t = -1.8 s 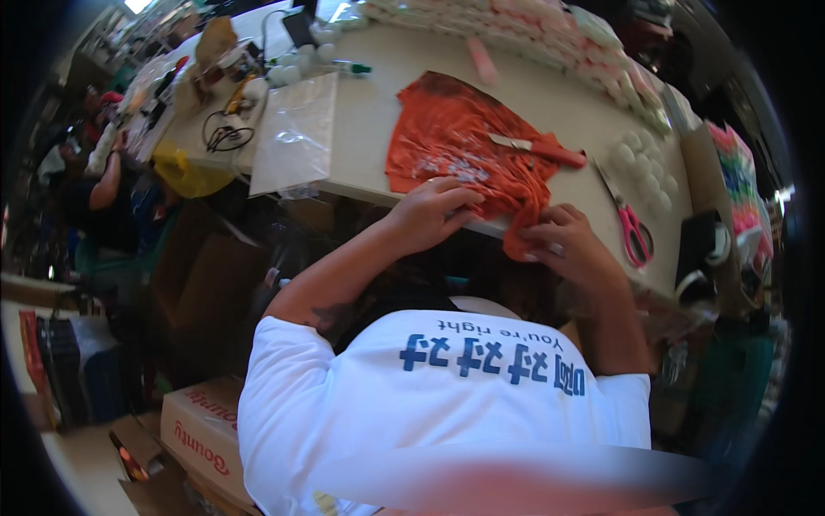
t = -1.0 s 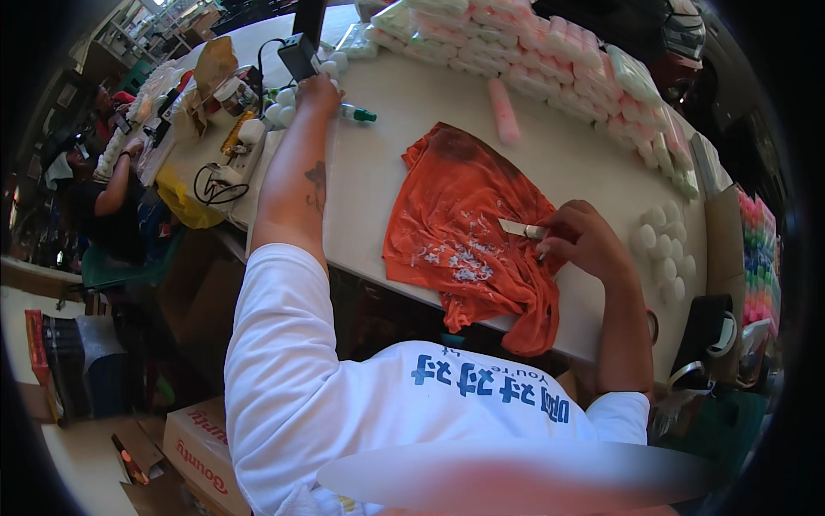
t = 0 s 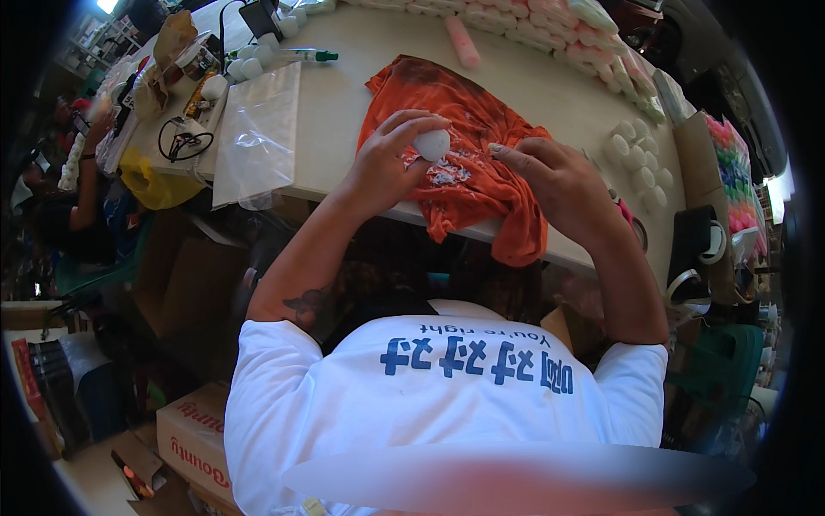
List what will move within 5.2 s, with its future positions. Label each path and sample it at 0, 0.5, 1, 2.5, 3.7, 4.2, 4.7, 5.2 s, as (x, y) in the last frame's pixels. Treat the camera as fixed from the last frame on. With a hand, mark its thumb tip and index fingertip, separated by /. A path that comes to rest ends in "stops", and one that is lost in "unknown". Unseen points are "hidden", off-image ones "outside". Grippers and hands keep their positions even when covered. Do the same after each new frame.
orange-handled utility knife: (531, 168) (530, 176) (521, 204) (505, 121) (504, 124) (507, 131) stops
small white candle: (432, 144) (434, 149) (435, 141) (436, 123) stops
left hand: (432, 161)/(446, 123) (436, 169)/(452, 128) (431, 154)/(444, 119) (440, 141)/(435, 110) (440, 146)/(434, 115) (441, 143)/(445, 106) (441, 146)/(443, 111) (446, 145)/(441, 114)
right hand: (525, 174)/(496, 152) (520, 177)/(491, 153) (503, 178)/(483, 168) (477, 128)/(463, 119) (475, 129)/(461, 120) (477, 124)/(462, 112) (473, 130)/(460, 119) (472, 129)/(461, 123)

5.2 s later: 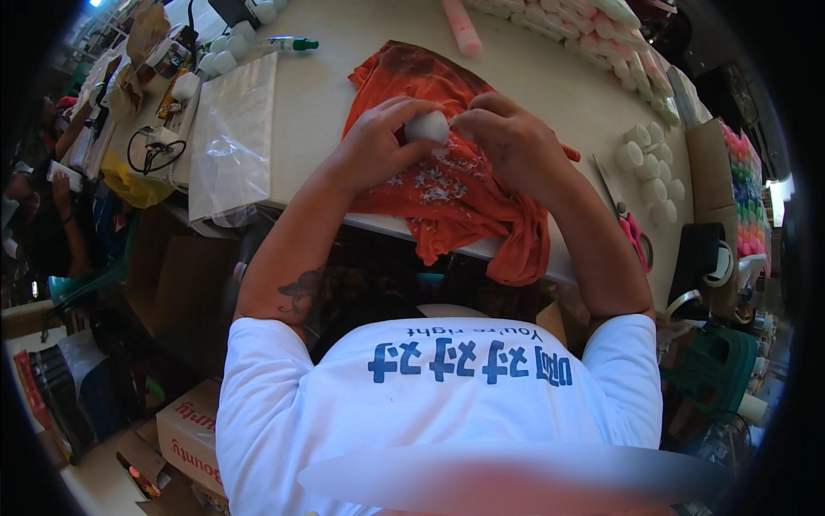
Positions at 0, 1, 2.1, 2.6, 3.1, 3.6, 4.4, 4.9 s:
orange-handled utility knife: (513, 139) (511, 140) (511, 136) (512, 140) (516, 136) (515, 127) (521, 117) (505, 137)
left hand: (440, 149)/(435, 112) (432, 143)/(433, 108) (429, 145)/(439, 107) (431, 144)/(438, 109) (430, 141)/(437, 106) (431, 141)/(437, 107) (427, 137)/(439, 107) (407, 99)/(432, 97)

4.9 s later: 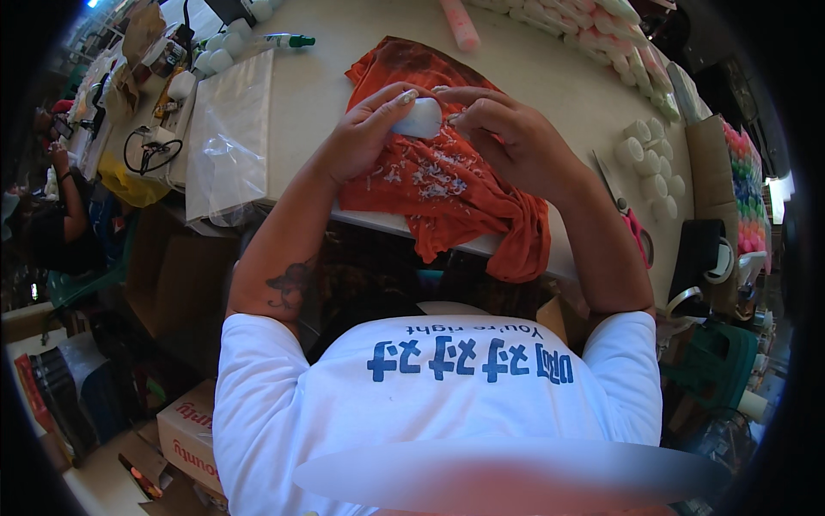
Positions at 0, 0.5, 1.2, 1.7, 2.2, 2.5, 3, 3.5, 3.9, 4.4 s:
left hand: (405, 95)/(430, 93) (414, 99)/(434, 100) (416, 100)/(435, 95) (426, 122)/(433, 86) (427, 133)/(425, 89) (428, 137)/(424, 91) (429, 140)/(419, 89) (432, 140)/(417, 89) (431, 140)/(418, 89) (419, 111)/(425, 74)
right hand: (467, 133)/(463, 127) (468, 133)/(470, 130) (465, 129)/(459, 125) (476, 118)/(469, 108) (466, 125)/(460, 120) (464, 128)/(459, 124) (461, 139)/(456, 129) (464, 125)/(459, 117) (465, 126)/(459, 118) (470, 121)/(463, 115)

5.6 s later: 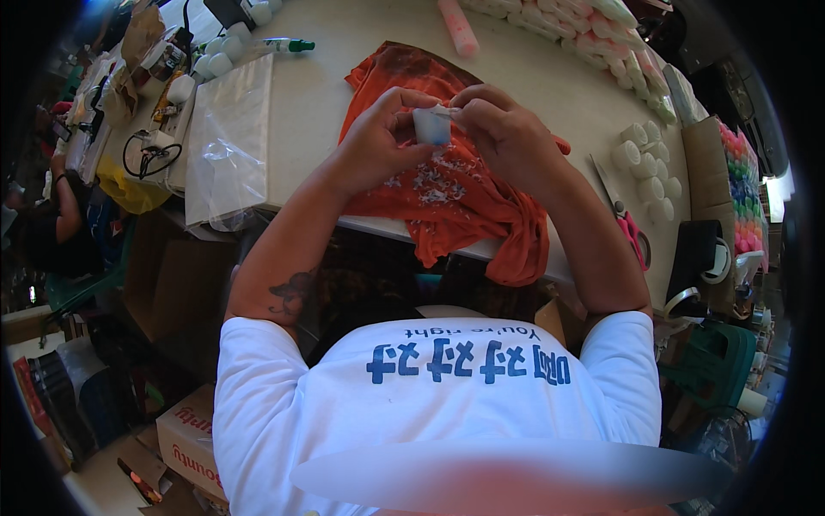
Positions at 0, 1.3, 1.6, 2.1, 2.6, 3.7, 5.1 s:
left hand: (436, 149)/(432, 103) (432, 156)/(430, 111) (429, 157)/(434, 114) (428, 158)/(434, 114) (425, 157)/(432, 114) (435, 163)/(444, 118) (440, 166)/(439, 119)
right hand: (464, 127)/(459, 121) (460, 149)/(455, 141) (460, 151)/(460, 144) (459, 150)/(456, 146) (463, 145)/(458, 141) (468, 133)/(461, 128) (471, 136)/(463, 131)

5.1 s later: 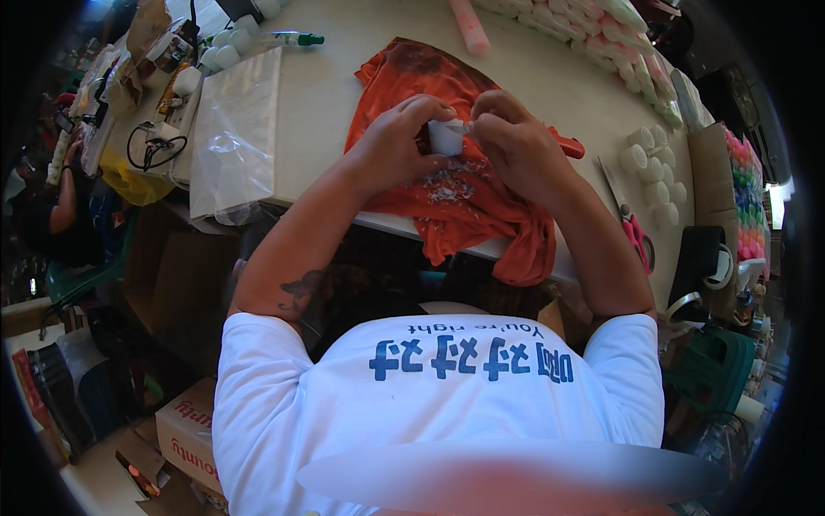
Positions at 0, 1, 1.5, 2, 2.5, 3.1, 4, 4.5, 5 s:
left hand: (448, 164)/(449, 116) (444, 160)/(461, 115) (445, 154)/(448, 102) (433, 153)/(452, 101) (440, 159)/(445, 109) (439, 156)/(444, 102) (439, 159)/(447, 104) (435, 151)/(455, 82) (432, 157)/(448, 90)
right hand: (482, 135)/(474, 130) (480, 156)/(477, 152) (473, 138)/(467, 134) (470, 152)/(460, 141) (472, 145)/(467, 134) (474, 138)/(472, 131) (470, 148)/(467, 139) (488, 132)/(488, 126) (470, 160)/(460, 151)

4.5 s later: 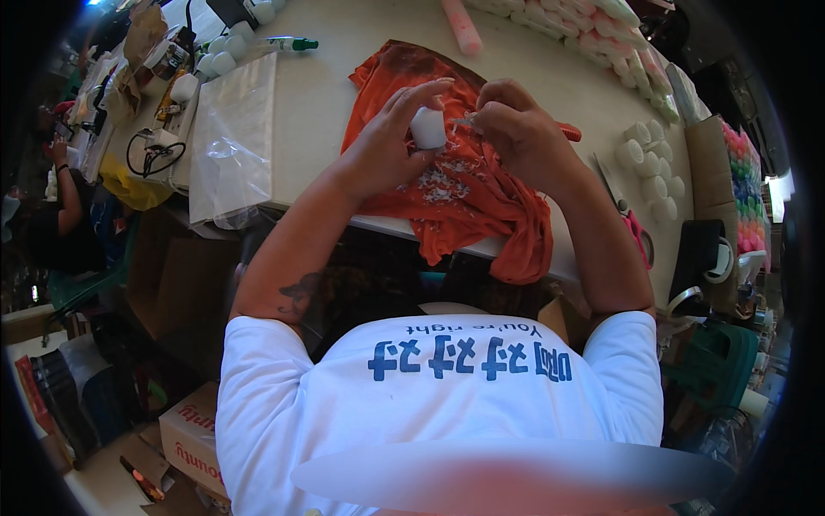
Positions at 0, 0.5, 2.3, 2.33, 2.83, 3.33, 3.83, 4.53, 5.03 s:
orange-handled utility knife: (516, 125) (511, 145) (507, 130) (507, 128) (505, 130) (502, 131) (502, 139) (506, 139) (502, 128)
left hand: (430, 152)/(448, 83) (428, 157)/(441, 91) (438, 159)/(452, 99) (439, 160)/(453, 98) (435, 155)/(451, 90) (428, 155)/(444, 98) (426, 156)/(442, 104) (434, 153)/(445, 82) (433, 156)/(444, 85)
right hand: (482, 131)/(482, 125) (464, 160)/(455, 151) (471, 138)/(471, 133) (470, 139)/(468, 133) (465, 146)/(457, 137) (461, 150)/(455, 138) (465, 156)/(458, 146) (465, 153)/(455, 145) (465, 140)/(462, 134)

